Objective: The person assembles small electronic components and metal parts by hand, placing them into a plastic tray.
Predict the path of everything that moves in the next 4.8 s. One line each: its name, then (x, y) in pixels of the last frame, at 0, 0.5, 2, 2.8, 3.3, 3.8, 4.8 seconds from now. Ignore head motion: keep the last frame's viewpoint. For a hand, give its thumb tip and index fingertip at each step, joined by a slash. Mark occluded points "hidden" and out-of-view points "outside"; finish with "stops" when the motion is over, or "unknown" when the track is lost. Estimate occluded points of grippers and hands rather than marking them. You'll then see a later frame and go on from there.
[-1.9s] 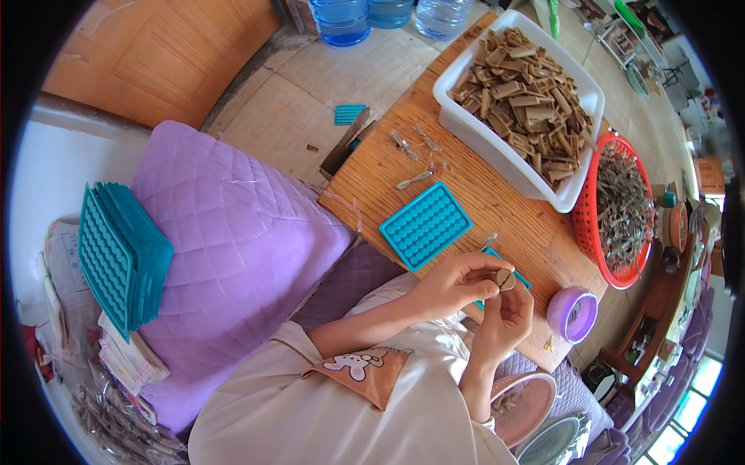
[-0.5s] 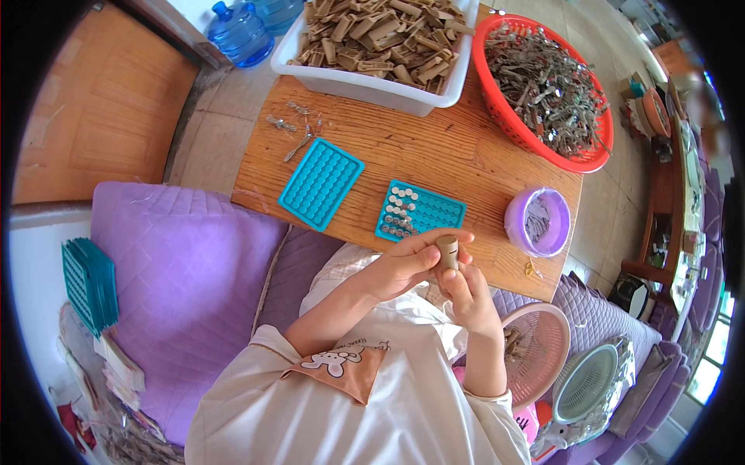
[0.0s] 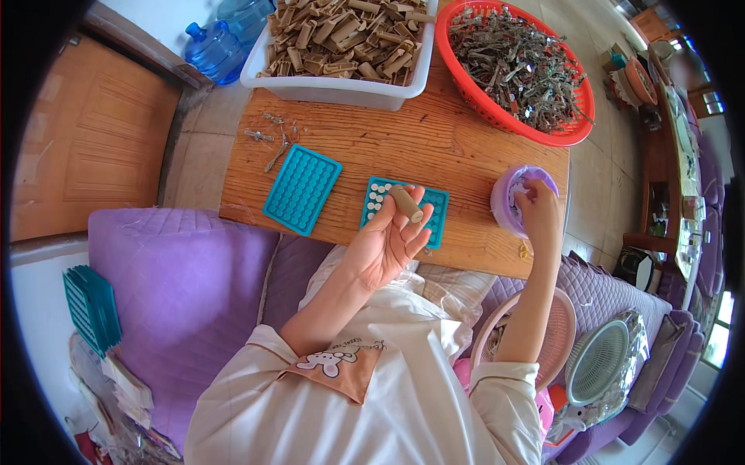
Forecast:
closed brown plastic casing: (406, 203) (410, 209) (441, 252) (447, 274) hidden hidden hidden
left hand: (383, 197)/(408, 188) (389, 199)/(417, 191) (432, 230)/(453, 234) (434, 291)/(444, 297) (380, 174)/(378, 157) (375, 43)/(373, 29) (378, 171)/(378, 169)
right hand: (522, 192)/(526, 185) (535, 191)/(530, 187) (463, 238)/(465, 231) (478, 266)/(437, 262) (538, 284)/(533, 281) (534, 321)/(534, 314) (573, 64)/(562, 64)

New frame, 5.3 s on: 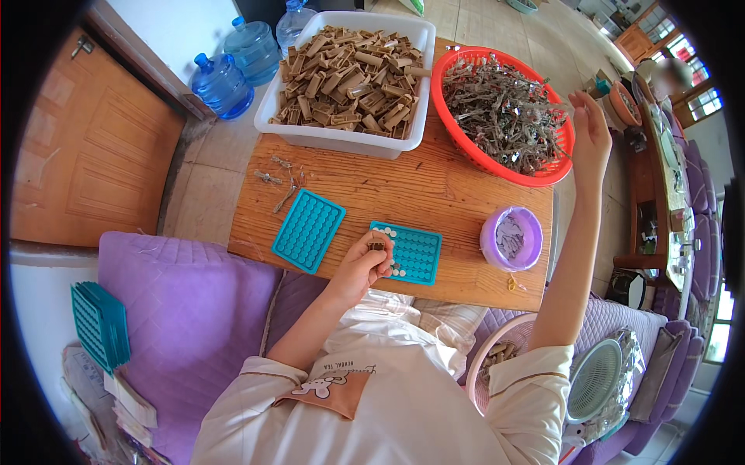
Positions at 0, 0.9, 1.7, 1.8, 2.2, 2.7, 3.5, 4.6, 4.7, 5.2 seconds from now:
open brown plastic casing: (377, 246) (400, 248) (393, 261) (392, 252) (418, 270) (408, 256) (416, 259) (403, 269) (399, 266) (405, 258)
small circuit board with wires and metal strip: hidden (433, 233) (433, 280) (435, 269) (452, 261) (437, 247) (440, 243) (425, 251) (420, 245) (424, 242)
thin metal strip with wire: hidden hidden hidden hidden (476, 216) (495, 211) (496, 217) (442, 272) (441, 270) hidden
left hand: (384, 253)/(387, 248) (435, 240)/(414, 220) (435, 271)/(426, 239) (436, 263)/(426, 236) (451, 275)/(444, 244) (442, 258)/(437, 245) (443, 252)/(440, 251) (430, 257)/(415, 249) (427, 253)/(411, 247) (430, 250)/(416, 244)
right hand: (576, 108)/(572, 96) (443, 233)/(444, 218) (437, 251)/(434, 238) (435, 252)/(434, 237) (485, 227)/(484, 212) (499, 228)/(503, 211) (503, 232)/(507, 214) (445, 239)/(458, 232) (445, 243)/(446, 242) (453, 266)/(453, 256)

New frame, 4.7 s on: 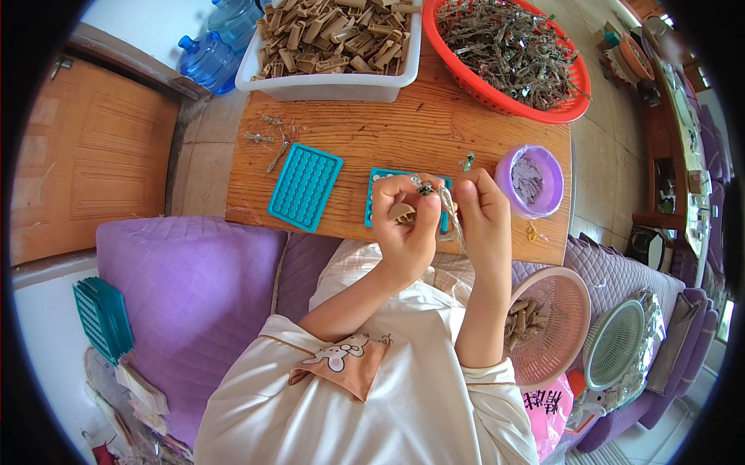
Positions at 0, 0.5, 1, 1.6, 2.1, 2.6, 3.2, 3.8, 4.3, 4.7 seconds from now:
open brown plastic casing: (402, 213) (408, 203) (431, 205) (432, 204) (412, 192) (419, 148) (436, 222) (415, 206) (440, 227) (433, 223)
small circuit board with wires and metal strip: (425, 187) (430, 184) (449, 191) (442, 199) (425, 181) (431, 137) (450, 227) (440, 220) (462, 241) (463, 240)
thin metal strip with wire: (453, 216) hidden hidden (462, 239) (462, 208) (440, 192) (449, 140) stops
left hand: (434, 197)/(415, 190) (438, 193)/(420, 186) (457, 200)/(455, 186) (456, 211)/(437, 205) (447, 191)/(431, 191) (437, 150)/(427, 139) (453, 197)/(469, 217) (441, 218)/(440, 213) (459, 237)/(462, 238) (460, 229)/(459, 226)
right hand: (455, 185)/(457, 185) (467, 212)/(466, 200) (482, 214)/(476, 211) (486, 214)/(482, 208) (497, 214)/(492, 209) (513, 239)/(506, 232) (516, 221)/(516, 218) (514, 238)/(506, 241) (484, 226)/(486, 220) (471, 229)/(461, 223)

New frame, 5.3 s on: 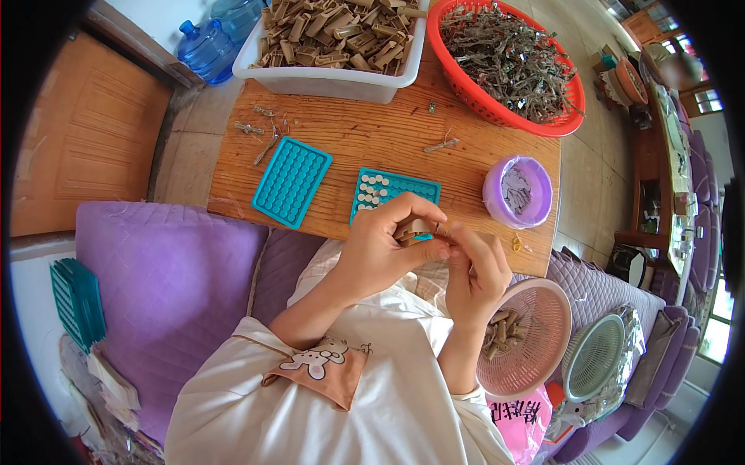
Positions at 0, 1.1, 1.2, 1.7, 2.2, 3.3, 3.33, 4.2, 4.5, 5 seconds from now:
open brown plastic casing: (414, 230) (432, 226) (432, 227) (424, 215) (426, 219) (429, 232) (427, 230) (422, 235) (417, 218) (404, 205)
small circuit board with wires and metal strip: (442, 236) (437, 233) (437, 235) (427, 224) (429, 227) (432, 237) (430, 235) (428, 228) (420, 221) (405, 207)
left hand: (448, 248)/(437, 221) (437, 259)/(428, 210) (435, 259)/(426, 211) (423, 223)/(436, 198) (425, 214)/(435, 197) (436, 241)/(442, 219) (435, 240)/(442, 217) (430, 236)/(438, 225) (423, 218)/(430, 203) (399, 202)/(405, 180)
right hand: (452, 240)/(463, 228) (443, 241)/(454, 239) (444, 244)/(452, 242) (429, 241)/(432, 229) (434, 236)/(440, 229) (436, 250)/(442, 248) (435, 250)/(441, 248) (433, 244)/(436, 239) (429, 241)/(436, 233) (430, 230)/(451, 212)

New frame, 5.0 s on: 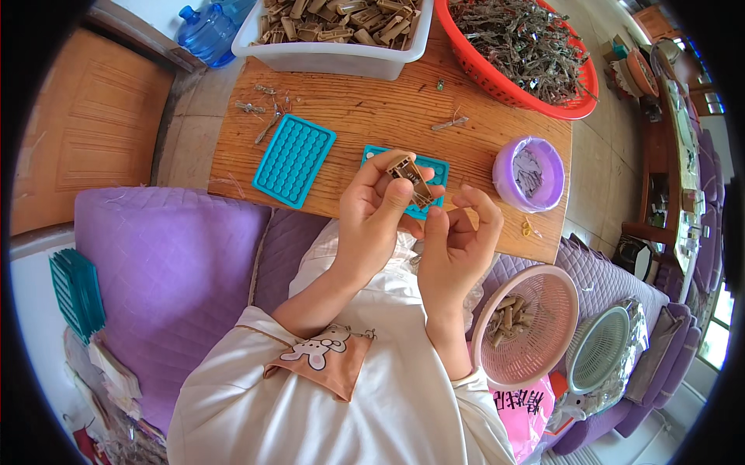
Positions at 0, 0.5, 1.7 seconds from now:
open brown plastic casing: (411, 183) (395, 169) (356, 184)
small circuit board with wires and metal strip: (412, 185) (396, 171) (356, 187)
left hand: (405, 179)/(412, 156) (383, 160)/(398, 146) (353, 175)/(363, 157)
right hand: (438, 210)/(461, 191) (418, 195)/(425, 165) (439, 193)/(436, 174)

